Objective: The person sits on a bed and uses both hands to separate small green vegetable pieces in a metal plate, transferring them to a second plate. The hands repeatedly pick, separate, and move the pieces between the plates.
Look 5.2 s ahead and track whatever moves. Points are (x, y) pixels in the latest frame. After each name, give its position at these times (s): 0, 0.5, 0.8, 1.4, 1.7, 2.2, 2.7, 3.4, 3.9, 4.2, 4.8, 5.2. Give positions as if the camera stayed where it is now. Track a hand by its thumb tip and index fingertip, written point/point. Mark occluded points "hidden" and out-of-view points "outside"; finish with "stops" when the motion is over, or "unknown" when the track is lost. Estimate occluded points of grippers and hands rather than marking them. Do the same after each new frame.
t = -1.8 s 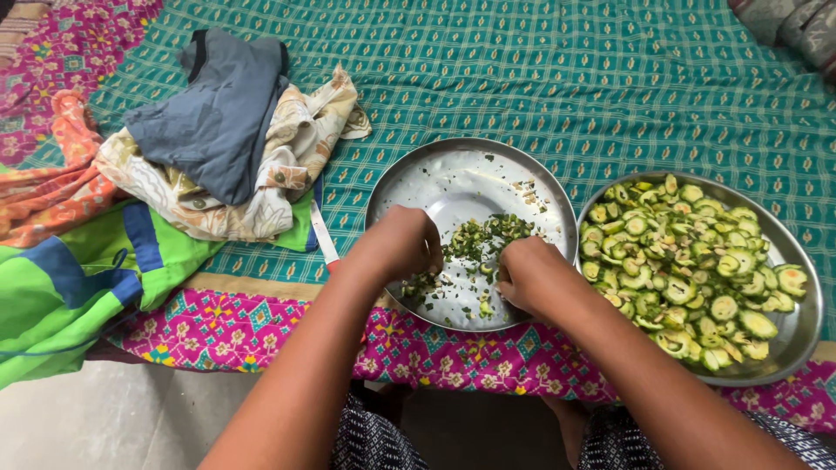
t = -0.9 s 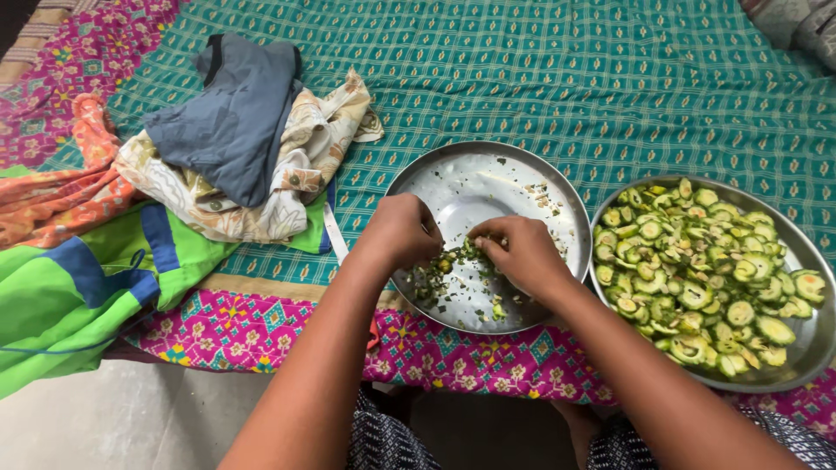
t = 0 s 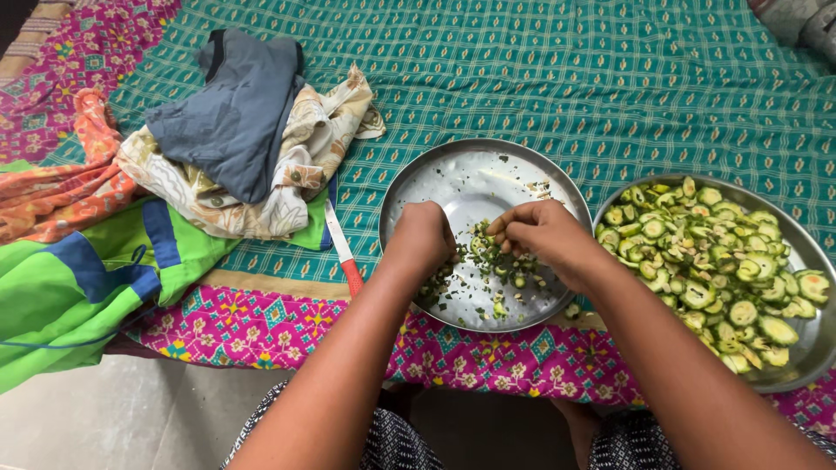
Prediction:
left hand: (448, 246)/(445, 238) (444, 236)/(439, 231) (452, 230)/(459, 225) (459, 226)/(459, 225) (468, 215)/(475, 211) (498, 233)/(493, 232) (480, 275)/(482, 262) (463, 272)/(455, 245) (463, 247)/(471, 236) (482, 252)/(484, 254) (484, 246)/(479, 247) (460, 190)/(464, 213)
right hand: (508, 234)/(492, 235) (512, 234)/(504, 234) (505, 237)/(494, 229) (489, 279)/(493, 260) (491, 258)/(495, 256) (524, 254)/(530, 252) (521, 263)/(520, 254) (535, 260)/(521, 253) (518, 280)/(517, 277) (523, 274)/(523, 267) (533, 249)/(534, 247) (518, 267)/(526, 260)

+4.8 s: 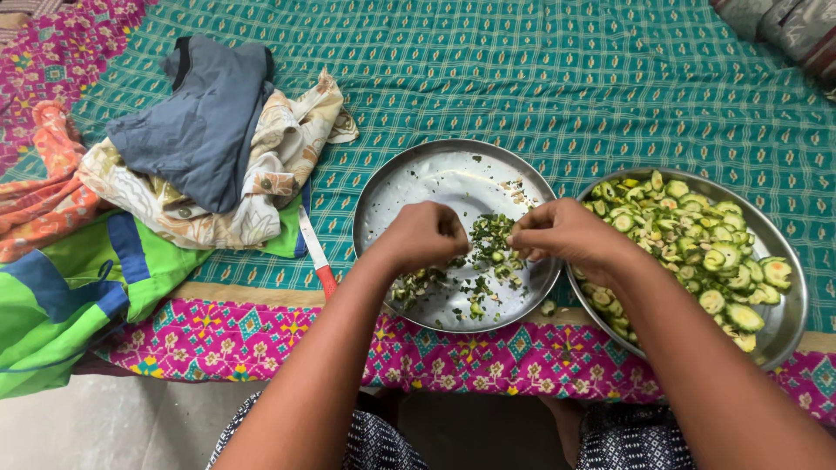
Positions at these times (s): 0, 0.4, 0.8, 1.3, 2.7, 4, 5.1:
left hand: (461, 245)/(457, 247) (435, 190)/(440, 213) (431, 257)/(432, 248) (433, 226)/(436, 223) (476, 229)/(491, 224) (478, 209)/(484, 223) (461, 231)/(471, 224)
right hand: (510, 246)/(511, 244) (497, 264)/(504, 257) (487, 250)/(479, 250) (465, 261)/(465, 254) (587, 197)/(578, 199) (507, 240)/(504, 231) (503, 263)/(504, 253)

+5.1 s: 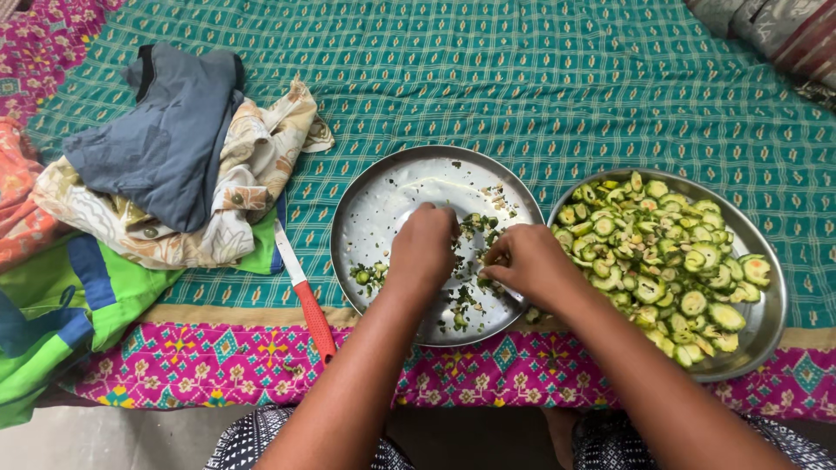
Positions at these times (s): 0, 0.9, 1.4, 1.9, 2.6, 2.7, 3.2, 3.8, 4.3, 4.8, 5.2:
left hand: (443, 241)/(452, 233) (569, 237)/(580, 194) (481, 263)/(485, 258) (432, 228)/(447, 223) (435, 223)/(447, 217) (438, 222)/(445, 213) (552, 215)/(574, 183) (488, 352)/(485, 329) (442, 286)/(428, 278) (441, 276)/(435, 274) (483, 302)/(497, 295)
right hand: (486, 271)/(487, 260) (639, 198)/(636, 194) (523, 244)/(512, 232) (502, 254)/(508, 250) (494, 232)/(496, 222) (486, 233)/(488, 227) (639, 201)/(620, 196) (530, 215)/(518, 207) (514, 262)/(499, 257) (515, 284)/(507, 280) (635, 238)/(624, 223)

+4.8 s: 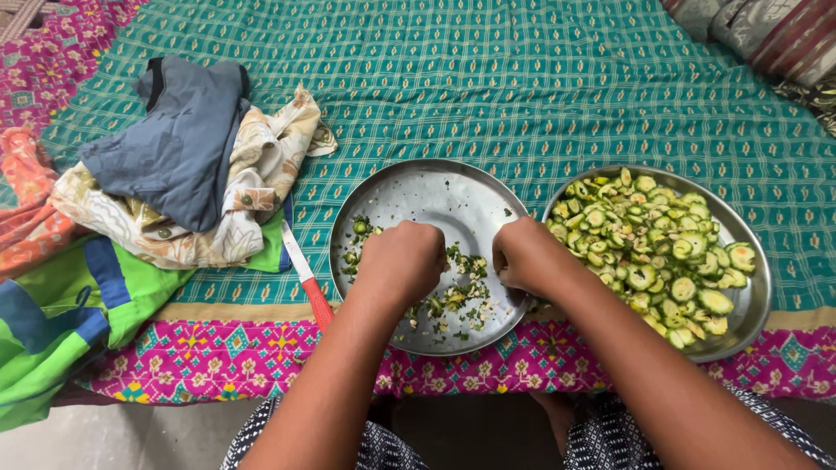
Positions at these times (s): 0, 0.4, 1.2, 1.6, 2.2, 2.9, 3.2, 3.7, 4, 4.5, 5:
round steel plate with vegetable scraps: (432, 257) (432, 257) (442, 262) (476, 234) (544, 229) (494, 184) (522, 205) (523, 215) (485, 192) (499, 184) (507, 199)
pile of small green vegetable bits: (449, 286) (449, 286) (449, 286) (447, 246) (510, 248) (457, 216) (475, 233) (481, 240) (476, 223) (457, 234) (442, 258)
left hand: (439, 267)/(433, 266) (480, 293)/(493, 286) (345, 253)/(331, 239) (342, 222)/(335, 204) (399, 239)/(387, 222) (354, 202)/(386, 208) (378, 209)/(413, 220) (390, 218)/(419, 235) (362, 211)/(394, 222) (366, 225)/(399, 231) (372, 230)/(404, 230)
right hand: (510, 276)/(503, 272) (622, 228)/(612, 213) (555, 248)/(578, 224) (580, 219)/(606, 194) (648, 200)/(662, 174) (528, 182)/(531, 170) (523, 197)/(523, 187) (524, 190)/(528, 185) (568, 183)/(579, 167) (527, 194)/(521, 146) (471, 219)/(461, 173)

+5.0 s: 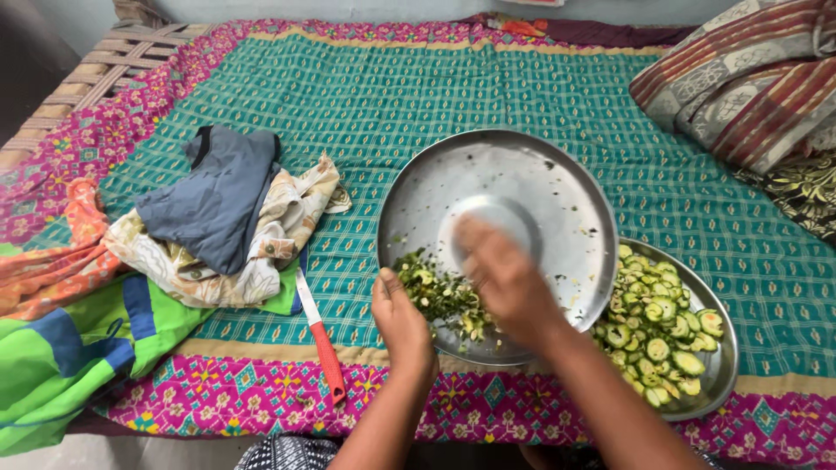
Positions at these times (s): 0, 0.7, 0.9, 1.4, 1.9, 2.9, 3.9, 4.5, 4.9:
round steel plate with vegetable scraps: (498, 248) (507, 252) (510, 258) (432, 216) (393, 222) (413, 242) stops
steel plate of sliced green gourd: (645, 330) (645, 330) (645, 330) (645, 330) (645, 330) (645, 330) (630, 310) (575, 318) (578, 319)
pile of small green vegetable bits: (441, 295) (460, 316) (464, 319) (416, 288) (416, 269) (438, 282) stops
left hand: (384, 268)/(410, 270) (377, 257)/(410, 259) (393, 251)/(413, 267) (324, 249)/(351, 248) (324, 274)/(336, 267) (500, 316)/(513, 305) (528, 322)/(504, 280) (503, 298)/(485, 269) (525, 289)/(490, 260)
right hand: (467, 263)/(460, 225) (494, 262)/(474, 237) (562, 235)/(542, 184) (474, 275)/(460, 259) (519, 340)/(512, 334) (607, 293)/(596, 278) (552, 304)/(559, 253) (572, 339)/(541, 302) (597, 287)/(604, 262)

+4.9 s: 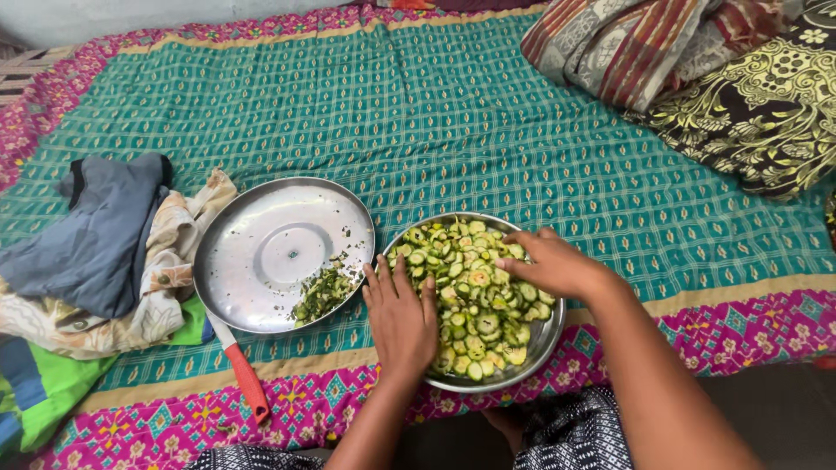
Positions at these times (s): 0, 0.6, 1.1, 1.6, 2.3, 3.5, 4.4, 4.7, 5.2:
left hand: (429, 278)/(395, 255) (426, 262)/(425, 247) (409, 236)/(440, 229) (276, 260)/(259, 238) (337, 334)/(341, 331) (331, 322)/(328, 312) (284, 283)/(288, 270) (294, 288)/(292, 286) (305, 323)/(309, 317)
right hand: (499, 262)/(508, 236) (480, 271)/(486, 254) (495, 265)/(483, 259) (479, 266)/(482, 251) (395, 306)/(374, 306) (354, 286)/(358, 284) (311, 349)/(306, 346) (317, 333)/(319, 328) (340, 308)/(340, 303)

